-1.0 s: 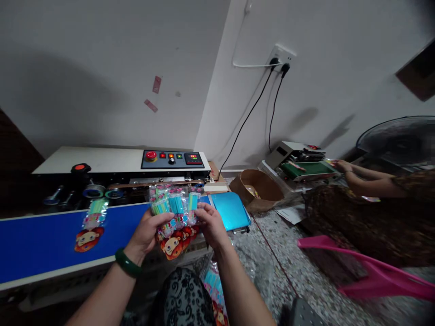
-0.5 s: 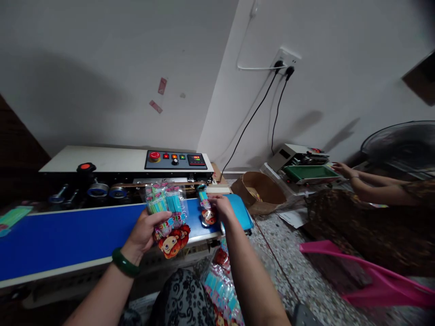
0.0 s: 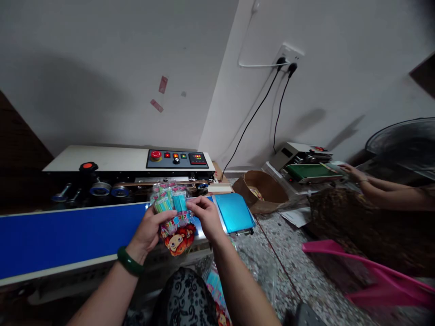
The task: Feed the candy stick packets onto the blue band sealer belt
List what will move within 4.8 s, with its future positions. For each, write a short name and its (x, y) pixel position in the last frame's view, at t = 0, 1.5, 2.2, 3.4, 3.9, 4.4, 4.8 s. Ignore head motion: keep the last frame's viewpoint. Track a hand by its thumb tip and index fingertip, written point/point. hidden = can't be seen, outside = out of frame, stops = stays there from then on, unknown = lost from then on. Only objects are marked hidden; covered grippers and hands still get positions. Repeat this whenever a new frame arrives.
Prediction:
green candy stick packet: hidden hidden (209, 217) (108, 221) (108, 221) hidden hidden
green candy stick packet: hidden hidden hidden (218, 210) (175, 213) (112, 218) (112, 218)
left hand: (177, 211)/(175, 197) (179, 211)/(178, 200) (180, 210)/(177, 202) (183, 211)/(180, 204) (184, 209)/(183, 200) stops
right hand: (187, 206)/(191, 207) (194, 204)/(200, 208) (211, 206)/(215, 200) (213, 201)/(217, 199) (195, 204)/(196, 203) (195, 208)/(193, 211) (197, 209)/(198, 208)

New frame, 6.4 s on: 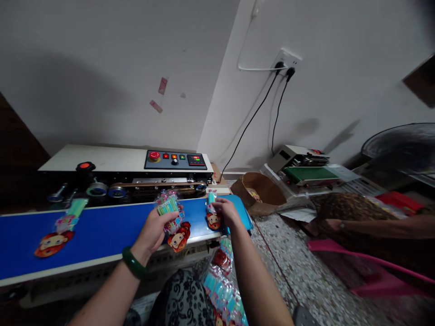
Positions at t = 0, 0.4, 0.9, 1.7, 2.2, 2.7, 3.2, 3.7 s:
bunch of candy stick packets: (173, 220) (177, 218) (175, 220) (176, 222) (173, 221) (175, 229) (173, 226) (175, 229)
green and blue candy stick packet: (213, 211) (181, 214) (126, 219) (126, 219) hidden hidden hidden hidden
green candy stick packet: hidden hidden (211, 211) (146, 213) (146, 213) hidden hidden hidden
green candy stick packet: hidden hidden hidden hidden (193, 223) (193, 229) (215, 217) (199, 209)
left hand: (180, 211)/(178, 203) (181, 209)/(178, 202) (182, 210)/(180, 207) (182, 211)/(181, 206) (184, 209)/(182, 203) (187, 214)/(185, 212) (182, 210)/(180, 208) (183, 206)/(184, 212)
right hand: (211, 202)/(214, 200) (199, 199)/(198, 196) (214, 203)/(214, 201) (187, 216)/(184, 209) (189, 222)/(188, 217) (188, 227)/(188, 223) (211, 210)/(214, 210) (207, 197)/(210, 197)

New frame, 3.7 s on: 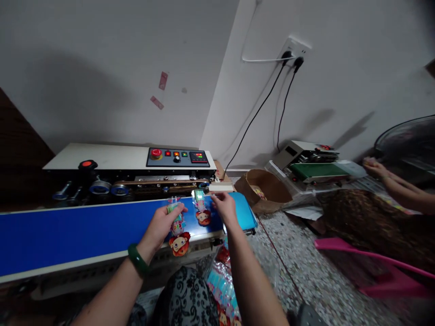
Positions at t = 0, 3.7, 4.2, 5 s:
thick bunch of green candy stick packets: hidden hidden (240, 256) (216, 230)

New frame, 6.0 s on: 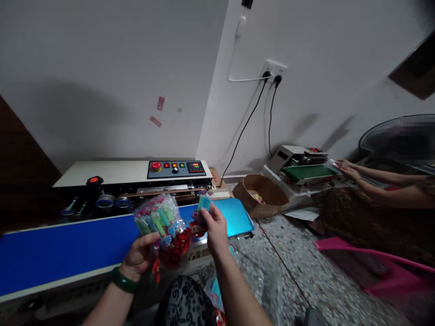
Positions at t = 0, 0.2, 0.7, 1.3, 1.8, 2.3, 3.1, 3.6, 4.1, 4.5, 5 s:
thick bunch of green candy stick packets: (163, 230) (159, 230) (160, 230) (165, 230) (163, 229) (169, 230) (181, 232) (183, 228) (185, 229) (184, 230) (174, 228)
blue candy stick packet: (202, 213) (217, 214) (195, 216) (195, 216) (195, 216) hidden hidden hidden hidden hidden hidden
green candy stick packet: hidden hidden hidden (198, 215) (210, 213) (175, 219) (64, 237) hidden hidden hidden hidden
left hand: (161, 236)/(162, 226) (154, 236)/(156, 221) (152, 230)/(158, 222) (159, 230)/(161, 216) (157, 231)/(159, 221) (163, 231)/(169, 219) (179, 233)/(181, 226) (180, 229)/(182, 219) (179, 229)/(183, 220) (179, 232)/(184, 218) (171, 228)/(175, 224)
right hand: (204, 209)/(203, 206) (217, 207)/(219, 205) (202, 201)/(202, 200) (204, 209)/(200, 209) (210, 203)/(211, 203) (188, 212)/(188, 215) (191, 216)/(191, 211) (202, 211)/(204, 207) (208, 209)/(211, 202) (205, 211)/(208, 202) (217, 208)/(219, 202)

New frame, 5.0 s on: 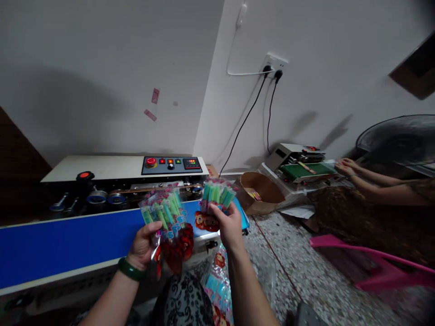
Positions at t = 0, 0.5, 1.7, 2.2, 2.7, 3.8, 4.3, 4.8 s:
thick bunch of green candy stick packets: (167, 225) (167, 228) (163, 227) (156, 223) (157, 224) (161, 221) (168, 219) (173, 221)
green candy stick packet: (212, 205) (213, 214) (133, 219) (133, 219) hidden hidden hidden hidden
green candy stick packet: hidden hidden hidden (210, 213) (192, 212) (192, 212) hidden hidden
left hand: (164, 224)/(168, 221) (159, 231)/(165, 222) (155, 231)/(163, 216) (147, 229)/(151, 221) (146, 229)/(150, 221) (157, 223)/(159, 216) (166, 220)/(168, 210) (171, 223)/(175, 212)
right hand: (212, 205)/(214, 199) (211, 205)/(212, 205) (179, 218)/(180, 211) (209, 205)/(211, 202) (200, 200)/(202, 198) (198, 195)/(200, 198) (191, 203)/(190, 206) (191, 204)/(188, 204)

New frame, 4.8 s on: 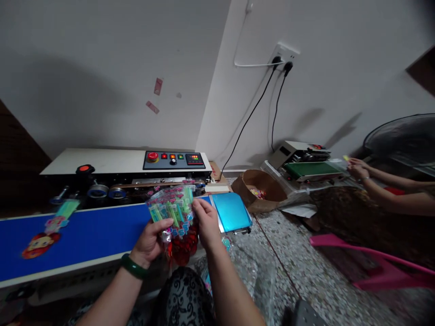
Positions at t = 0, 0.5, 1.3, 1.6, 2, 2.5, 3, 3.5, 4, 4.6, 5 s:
thick bunch of green candy stick packets: (175, 218) (165, 219) (167, 216) (168, 218) (179, 225) (172, 224) (168, 226) (169, 224) (169, 219) stops
green candy stick packet: hidden (214, 206) (137, 218) (137, 218) (137, 218) hidden hidden hidden hidden hidden hidden
green candy stick packet: hidden hidden (188, 199) (200, 198) (199, 209) (216, 210) (197, 209) (197, 209) (197, 209) hidden hidden
green candy stick packet: hidden hidden hidden hidden hidden hidden hidden (213, 207) (176, 211) (108, 219) (108, 219)
left hand: (174, 220)/(177, 208) (163, 217)/(166, 207) (169, 213)/(169, 202) (170, 214)/(170, 206) (177, 226)/(185, 209) (171, 228)/(178, 208) (164, 229)/(176, 212) (169, 223)/(177, 207) (171, 215)/(172, 203) stops
right hand: (194, 201)/(190, 201) (213, 200)/(216, 198) (196, 198)/(195, 202) (199, 200)/(201, 197) (193, 214)/(199, 201) (215, 203)/(217, 203) (208, 193)/(210, 192) (213, 201)/(215, 198) (195, 201)/(195, 201) (209, 201)/(212, 197) (205, 198)/(208, 198)

